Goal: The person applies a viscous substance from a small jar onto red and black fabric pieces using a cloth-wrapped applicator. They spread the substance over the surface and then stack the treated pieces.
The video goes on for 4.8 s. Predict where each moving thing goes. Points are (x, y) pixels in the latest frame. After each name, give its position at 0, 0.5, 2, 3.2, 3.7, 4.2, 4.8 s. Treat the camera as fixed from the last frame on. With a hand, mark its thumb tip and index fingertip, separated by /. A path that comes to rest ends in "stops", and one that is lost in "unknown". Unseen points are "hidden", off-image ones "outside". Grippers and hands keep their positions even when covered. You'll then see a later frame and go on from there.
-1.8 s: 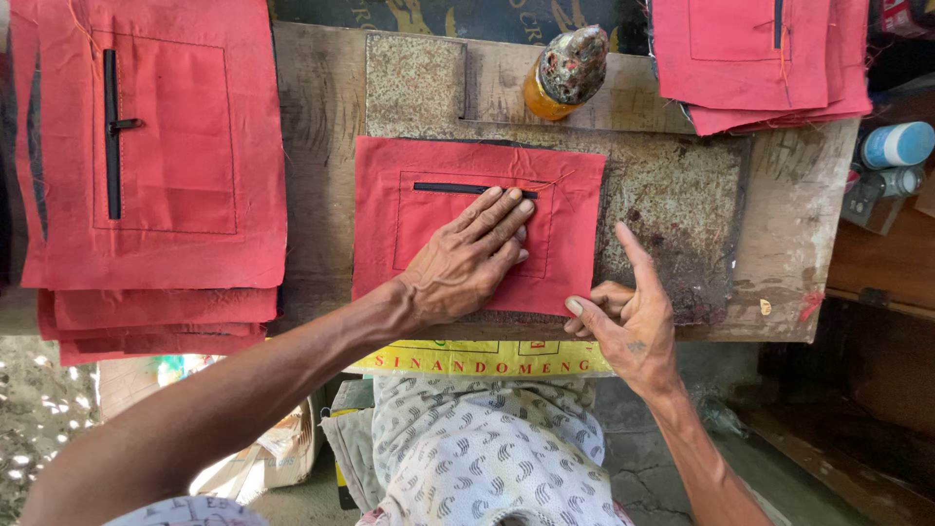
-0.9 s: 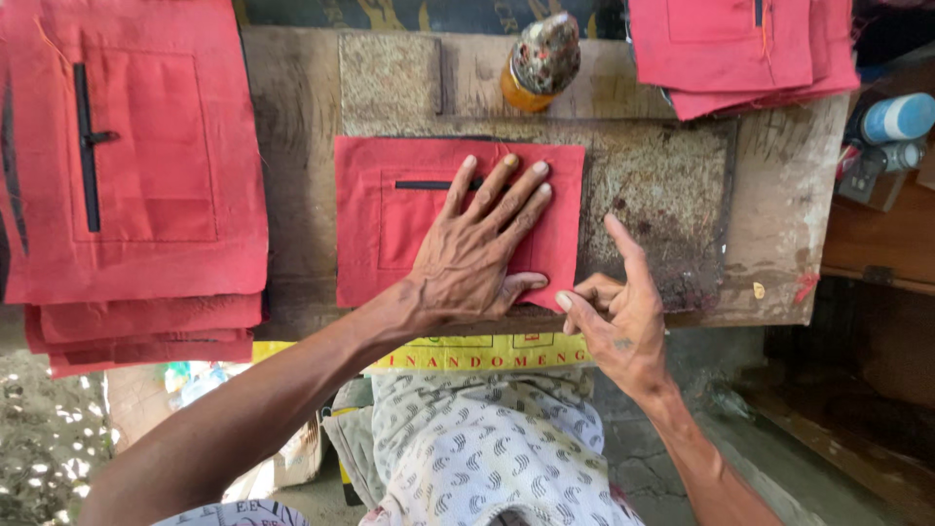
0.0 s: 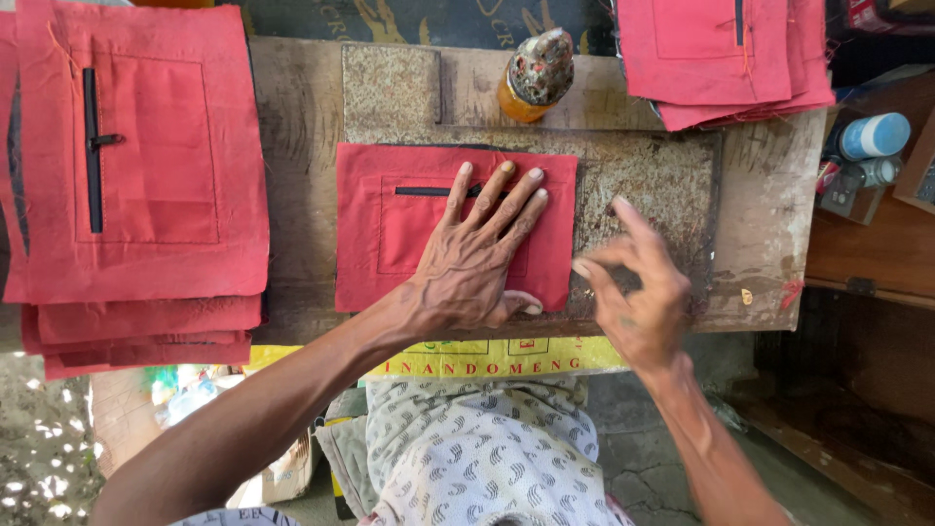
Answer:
small amber jar with crusted top: (535, 76) (535, 76) (510, 307) (564, 222) (575, 215) (597, 233) (598, 146)
red fabric panel with black zipper: (456, 228) (444, 230) (444, 230) (444, 230) (444, 230) (446, 211) (449, 214)
left hand: (543, 311)/(540, 190) (520, 303)/(524, 185) (523, 323)/(529, 278) (570, 265)/(579, 215) (562, 239)/(574, 154) (508, 269)/(503, 200) (511, 260)/(510, 195)
right hand: (573, 260)/(617, 195) (540, 301)/(572, 165) (549, 299)/(535, 176) (617, 228)/(579, 135) (596, 260)/(593, 132) (562, 251)/(614, 182) (565, 169)/(604, 114)

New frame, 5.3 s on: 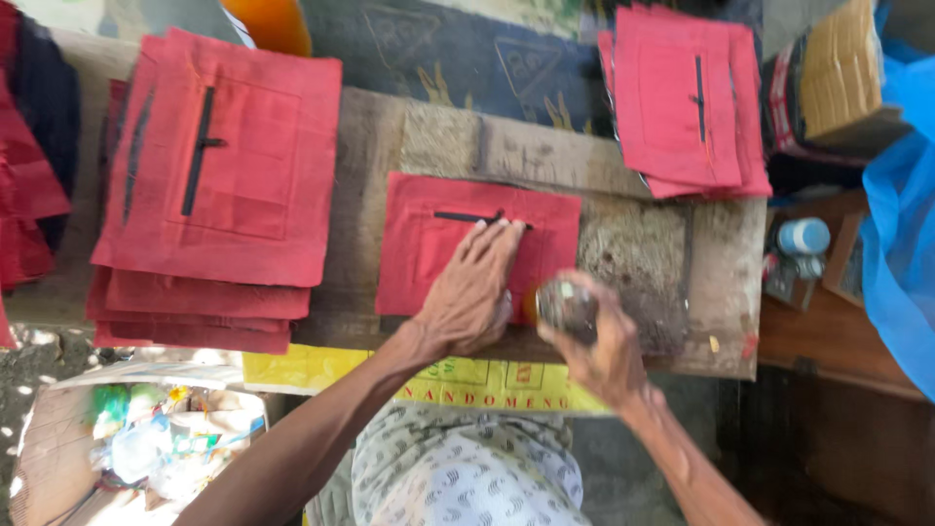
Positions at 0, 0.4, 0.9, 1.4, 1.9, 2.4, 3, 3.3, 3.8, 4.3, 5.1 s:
small amber jar with crusted top: (558, 307) (559, 318) (585, 242) (576, 185) (571, 185) (567, 170) (501, 173) (508, 177) (472, 170) (433, 177) (415, 177)
red fabric panel with black zipper: (478, 248) (477, 254) (472, 245) (476, 243) (476, 241) (469, 235) (478, 245) (479, 246) (514, 255) stops
left hand: (504, 294)/(518, 222) (502, 297)/(513, 225) (530, 294)/(527, 239) (526, 292)/(528, 247) (522, 291)/(528, 247) (523, 280)/(511, 226) (517, 300)/(523, 259) (529, 298)/(529, 255) (536, 299)/(524, 280) (462, 197)/(453, 143) (448, 204)/(439, 157)
right hand: (544, 328)/(573, 278) (538, 340)/(572, 289) (563, 259)/(594, 226) (552, 201)/(587, 166) (549, 198)/(580, 163) (546, 188)/(578, 157) (480, 193)/(502, 148) (492, 206)/(510, 151) (457, 200)/(483, 139) (493, 237)/(504, 208) (490, 238)/(483, 204)

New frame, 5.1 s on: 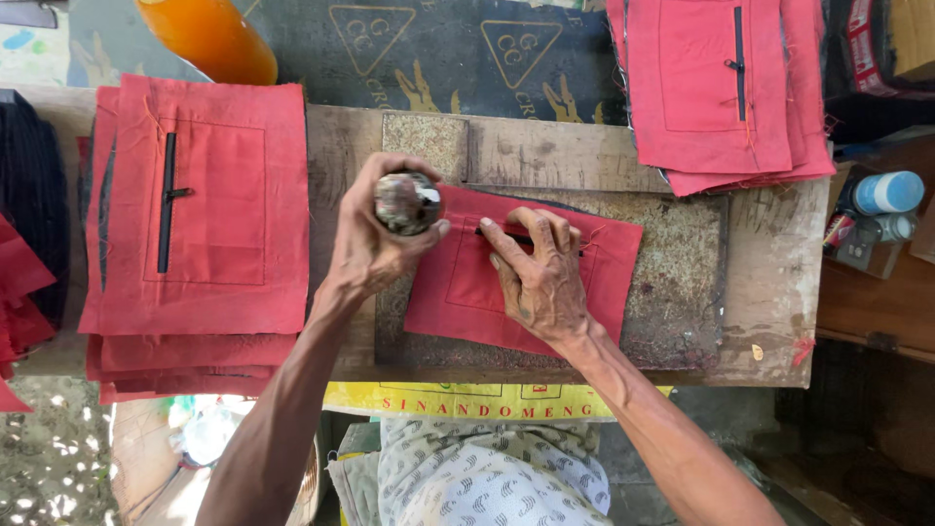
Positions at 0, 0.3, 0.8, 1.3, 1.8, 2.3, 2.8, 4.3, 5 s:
small amber jar with crusted top: (406, 203) (423, 192) (416, 223) (416, 217) (439, 327) (531, 321) (416, 239) (330, 249) (330, 249)
red fabric panel with black zipper: (523, 273) (524, 269) (520, 277) (522, 278) (530, 278) (510, 275) (526, 276) (699, 102) (721, 70)
stack of red zippered panels: (722, 85) (722, 85) (722, 85) (722, 85) (722, 85) (722, 85) (722, 85) (722, 85) (727, 44)
left hand: (445, 228)/(430, 178) (453, 235)/(439, 188) (448, 245)/(433, 194) (449, 252)/(436, 203) (459, 350)/(458, 306) (532, 339)/(536, 290) (446, 267)/(420, 219) (525, 283)/(500, 223) (684, 81)/(618, 26)
right hand: (495, 259)/(484, 224) (497, 253)/(489, 221) (494, 260)/(482, 228) (494, 260)/(485, 226) (491, 264)/(483, 230) (540, 231)/(518, 212) (500, 265)/(491, 240) (778, 105)/(861, 77) (744, 92)/(766, 65)

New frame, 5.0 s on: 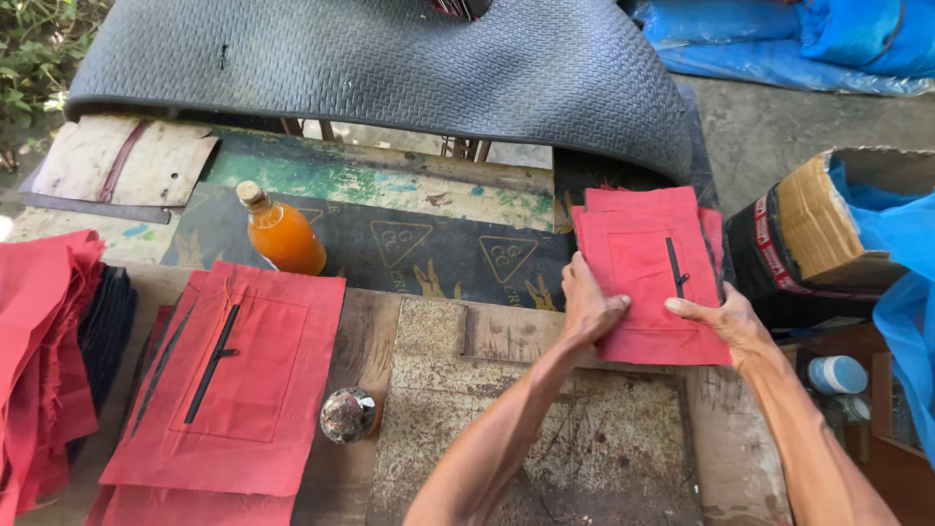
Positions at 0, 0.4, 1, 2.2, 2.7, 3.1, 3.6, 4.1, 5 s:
red fabric panel with black zipper: (654, 286) (612, 316) (600, 308) (572, 358) (600, 367) (579, 333) (358, 258) outside outside
stack of red zippered panels: (652, 272) (590, 291) (581, 286) (546, 325) (574, 329) (577, 299) (347, 235) outside (5, 283)
left hand: (626, 295)/(574, 254) (575, 304)/(553, 270) outside (487, 342)/(433, 245) (487, 325)/(476, 282) (516, 330)/(501, 272) unknown
right hand: (674, 303)/(690, 281) (622, 342)/(644, 267) (607, 319)/(632, 254) (605, 377)/(572, 305) (652, 412)/(667, 309) (587, 339)/(607, 293) unknown

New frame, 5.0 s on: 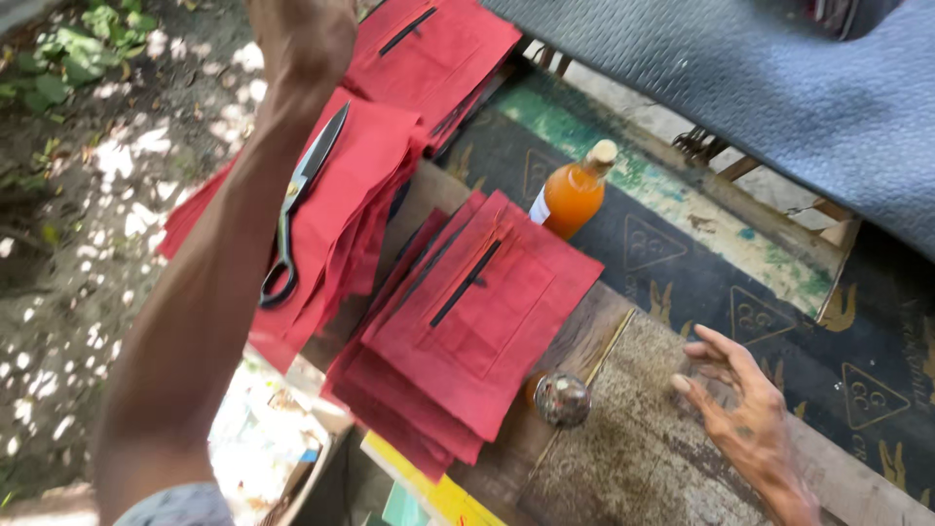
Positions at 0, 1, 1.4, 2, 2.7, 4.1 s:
small amber jar with crusted top: (560, 400) (560, 400) (560, 400) (560, 400) (561, 457) (557, 451)
stack of larger red zippered panels: (470, 321) (451, 387) (426, 407) (387, 472) (410, 103) (491, 129)
large black-handled scissors: (295, 197) (295, 197) (295, 197) (295, 197) (295, 197) (269, 250)
right hand: (676, 386)/(704, 328) (550, 357)/(541, 312) (514, 368)/(504, 317) (520, 379)/(506, 341) (540, 484)/(562, 424) (532, 481)/(558, 419)

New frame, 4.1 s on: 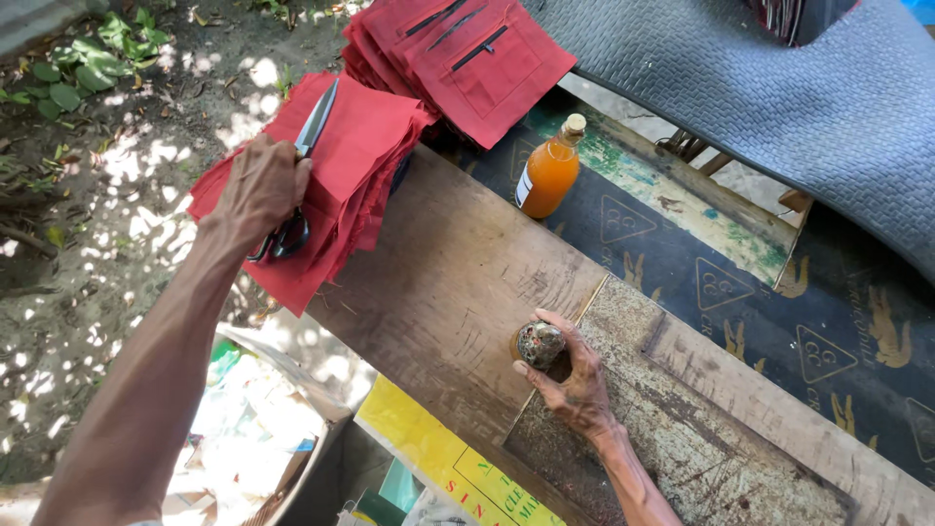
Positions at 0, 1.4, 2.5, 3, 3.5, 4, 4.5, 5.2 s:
small amber jar with crusted top: (538, 345) (547, 357) (551, 347) (557, 352) (579, 349) (580, 360) stops
large black-handled scissors: (298, 164) (439, 32) (435, 51) stops
stack of plain red fabric pieces: (314, 183) (314, 183) (314, 183) (303, 175) (411, 184) (435, 300) (416, 283) (419, 291)
left hand: (308, 159)/(289, 164) outside/(425, 14) (397, 225)/(358, 161) (316, 176)/(311, 169) (389, 235)/(397, 202) (462, 336)/(457, 299) (465, 307)/(448, 272) (278, 194)/(274, 193)
right hand: (516, 369)/(538, 315) (526, 382)/(547, 328) (528, 370)/(559, 312) (533, 374)/(562, 317) (551, 371)/(584, 316) stops

